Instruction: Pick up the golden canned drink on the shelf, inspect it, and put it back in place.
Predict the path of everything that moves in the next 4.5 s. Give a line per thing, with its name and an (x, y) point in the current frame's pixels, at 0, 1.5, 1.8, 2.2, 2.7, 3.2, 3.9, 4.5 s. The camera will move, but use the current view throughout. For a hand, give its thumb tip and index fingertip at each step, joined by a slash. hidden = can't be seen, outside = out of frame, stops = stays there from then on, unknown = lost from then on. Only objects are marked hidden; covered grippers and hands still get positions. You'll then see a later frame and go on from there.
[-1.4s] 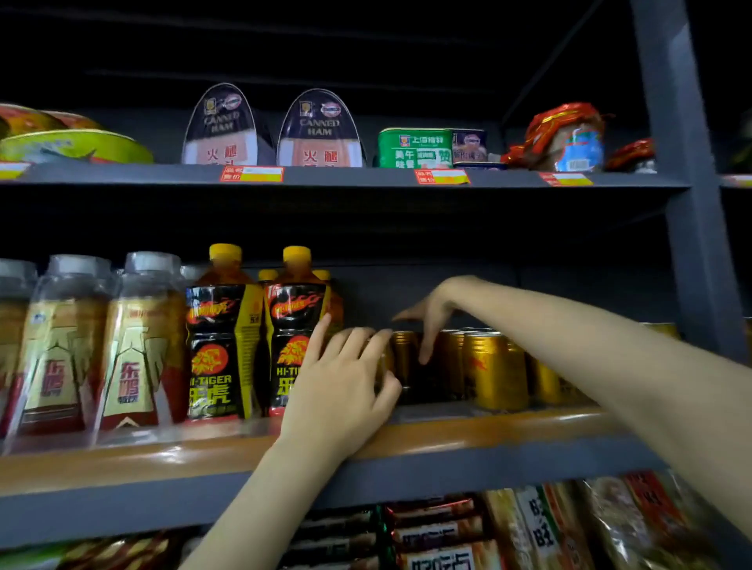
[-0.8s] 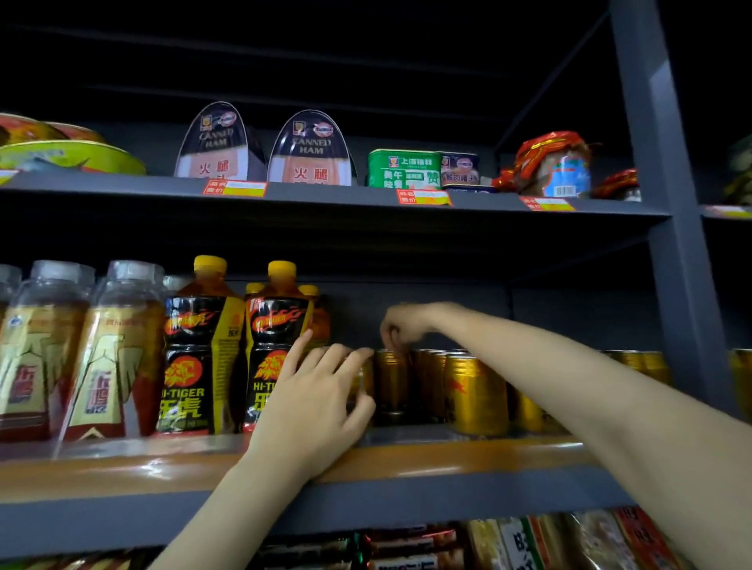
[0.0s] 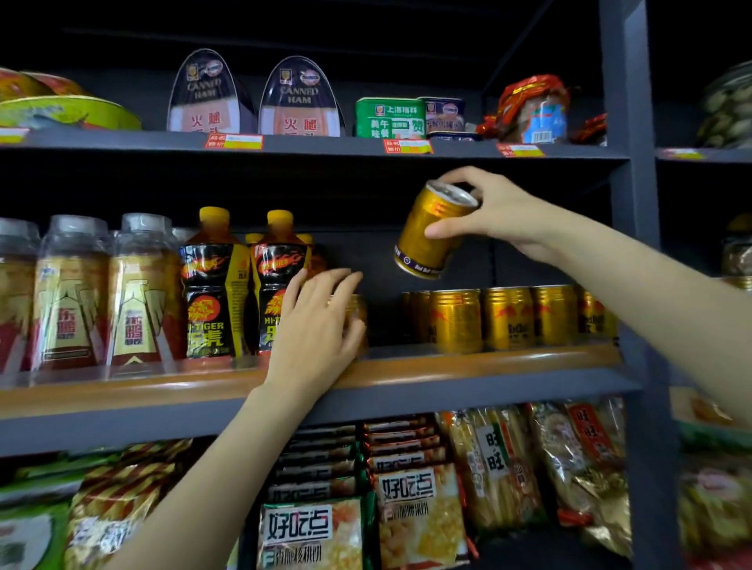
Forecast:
golden Red Bull can: (434, 229) (427, 345) (403, 327) (436, 317) (441, 323) (486, 297) (424, 279) (405, 325)
left hand: (356, 309)/(356, 277) (426, 358)/(446, 340) (439, 366)/(403, 277) (458, 373)/(426, 327) (438, 380)/(411, 296) (390, 335)/(395, 295) (359, 315)/(355, 303) (356, 315)/(355, 299)
right hand: (422, 232)/(428, 183) (454, 341)/(462, 272) (452, 315)/(451, 293) (477, 301)/(475, 252) (473, 319)/(462, 291) (454, 349)/(500, 242) (399, 252)/(437, 244) (375, 291)/(406, 296)

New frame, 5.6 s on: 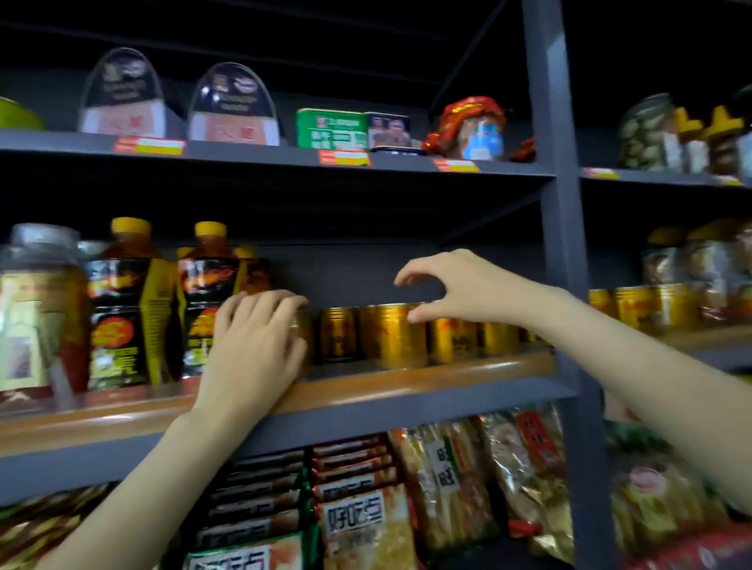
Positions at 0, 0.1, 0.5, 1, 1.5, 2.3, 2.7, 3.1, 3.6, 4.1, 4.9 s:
golden Red Bull can: (600, 306) (600, 306) (600, 306) (609, 313) (627, 285) (354, 292) (345, 333) (335, 339) hidden hidden hidden
golden Red Bull can: (636, 309) (636, 309) (636, 309) (653, 305) (670, 296) (491, 263) (451, 268) (435, 266) (335, 321) (338, 339) (330, 337)
left hand: (293, 330)/(296, 307) (330, 332)/(332, 303) (597, 313)/(579, 284) (619, 290)/(595, 274) (638, 287)/(621, 255) (372, 294)/(363, 254) (358, 331)/(347, 283) (353, 316)/(344, 292) (273, 322)/(282, 317) stops
right hand: (402, 317)/(391, 285) (482, 311)/(468, 284) (651, 299)/(644, 277) (642, 310)/(664, 285) (653, 302)/(686, 285) (480, 241)/(512, 220) (445, 257)/(469, 227) (430, 250)/(444, 223) (309, 294)/(340, 277) (340, 348)/(328, 309) (337, 344)/(321, 311)

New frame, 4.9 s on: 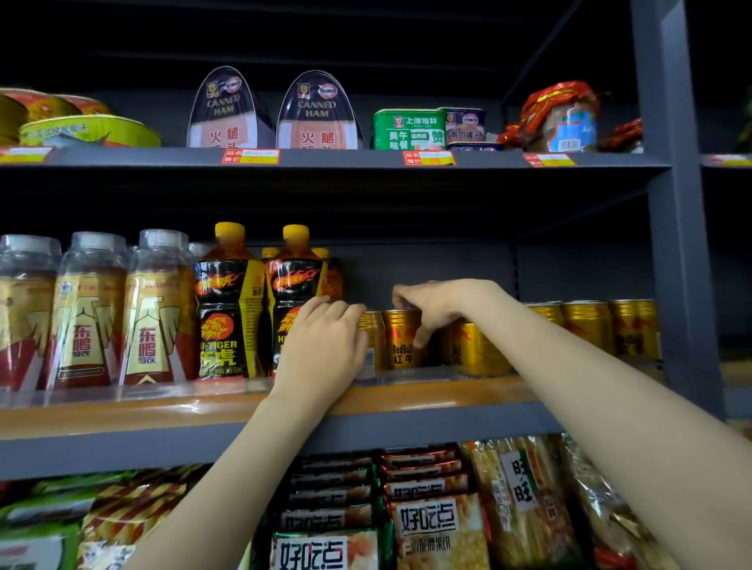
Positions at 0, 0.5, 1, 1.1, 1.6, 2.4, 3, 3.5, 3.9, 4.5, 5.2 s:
golden Red Bull can: (404, 338) (411, 336) (416, 338) (415, 336) hidden hidden (485, 339) hidden hidden hidden hidden
golden Red Bull can: outside outside outside outside outside outside (575, 288) (435, 336) (429, 346) (434, 342) (458, 346)
golden Red Bull can: (481, 349) (481, 349) (481, 349) (481, 349) (481, 349) (481, 349) (481, 349) (481, 349) (481, 349) (481, 349) (485, 334)
left hand: (358, 321)/(358, 318) (358, 322)/(356, 317) (358, 323)/(355, 316) (356, 321)/(356, 316) (461, 316)/(457, 288) (733, 303)/(694, 262) (392, 295)/(367, 266) (370, 324)/(366, 308) (359, 321)/(365, 292) (346, 321)/(350, 276) (370, 337)/(366, 294)
right hand: (411, 346)/(395, 311) (405, 344)/(422, 311) (414, 341)/(421, 313) (419, 335)/(415, 306) (587, 298)/(592, 284) outside (503, 288)/(523, 245) (396, 340)/(426, 304) (424, 341)/(423, 307) (435, 335)/(424, 303) (461, 334)/(463, 286)

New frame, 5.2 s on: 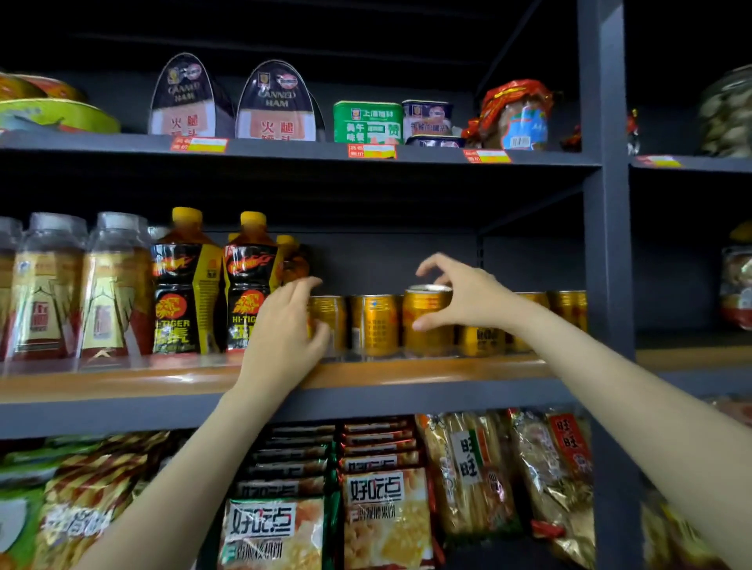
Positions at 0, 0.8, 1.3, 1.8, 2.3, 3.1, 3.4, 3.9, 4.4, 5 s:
golden Red Bull can: (428, 320) (430, 289) (429, 302) (455, 290) (446, 292) (465, 294) (470, 289) (500, 283) (589, 311) outside
left hand: (320, 320)/(319, 280) (444, 339)/(408, 278) (456, 346)/(425, 256) (434, 322)/(424, 284) (436, 353)/(425, 278) (427, 330)/(428, 285) (409, 337)/(417, 296) (399, 326)/(414, 296) (438, 335)/(462, 313) (614, 310)/(623, 275)
right hand: (405, 319)/(412, 274) (469, 295)/(456, 271) (469, 290)/(438, 295) (481, 288)/(472, 257) (472, 295)/(458, 283) (479, 274)/(464, 276) (448, 312)/(478, 250) (479, 296)/(512, 238) (609, 272)/(545, 287) (714, 262)/outside

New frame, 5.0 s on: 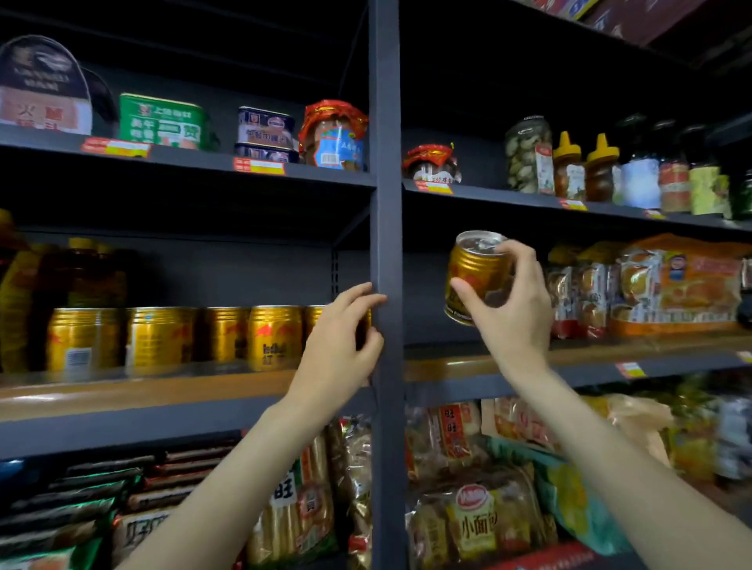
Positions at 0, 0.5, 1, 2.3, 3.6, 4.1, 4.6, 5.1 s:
golden Red Bull can: (477, 277) (471, 327) stops
golden Red Bull can: hidden hidden hidden (167, 288) (42, 314) (47, 298) (80, 307) (36, 305)
left hand: (375, 322)/(387, 289) (371, 327)/(393, 293) (279, 327)/(292, 290) (155, 323)/(162, 287) (87, 369)/(34, 255) (51, 321)/(114, 311) (85, 356)/(62, 268) (38, 351)/(114, 316)
right hand: (455, 278)/(495, 244) (455, 324)/(479, 301) (345, 246)/(349, 232) (199, 256)/(236, 247) (154, 283)/(181, 293) (98, 279)/(166, 265) (142, 275)/(189, 285) (59, 323)/(119, 248)

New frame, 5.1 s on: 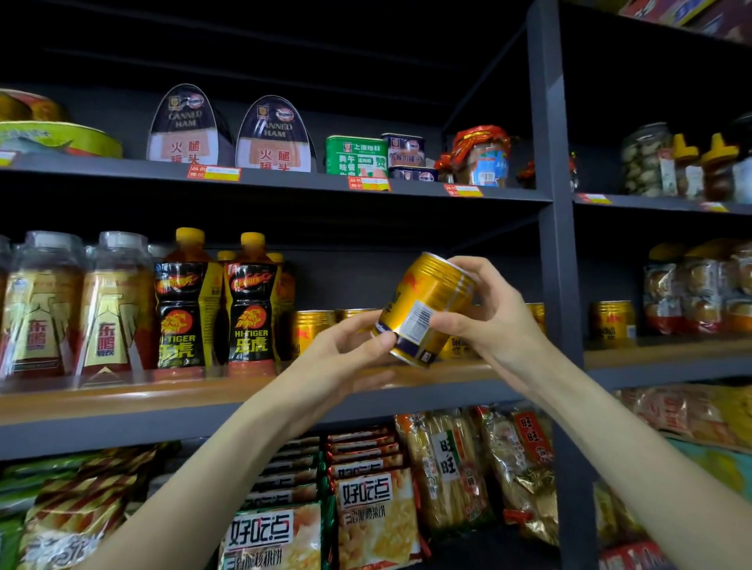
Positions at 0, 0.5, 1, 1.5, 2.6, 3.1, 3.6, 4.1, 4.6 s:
golden Red Bull can: (424, 308) (436, 310) (512, 313) (668, 270) (587, 322) stops
golden Red Bull can: hidden hidden hidden (396, 331) (396, 331) (396, 331) (400, 323) (466, 293) (476, 311)
left hand: (396, 341)/(405, 316) (386, 351)/(387, 325) (434, 332)/(444, 312) (591, 306)/(584, 274) (450, 317)/(441, 286) (361, 315)/(352, 315) (362, 317)/(354, 321) (430, 318)/(412, 282) (455, 339)/(426, 278)
right hand: (425, 321)/(439, 265) (415, 343)/(441, 281) (491, 349)/(519, 272) (652, 254)/(674, 242) (571, 236)/(567, 230) (402, 321)/(383, 285) (397, 323)/(374, 294) (475, 308)/(465, 261) (489, 298)/(465, 295)

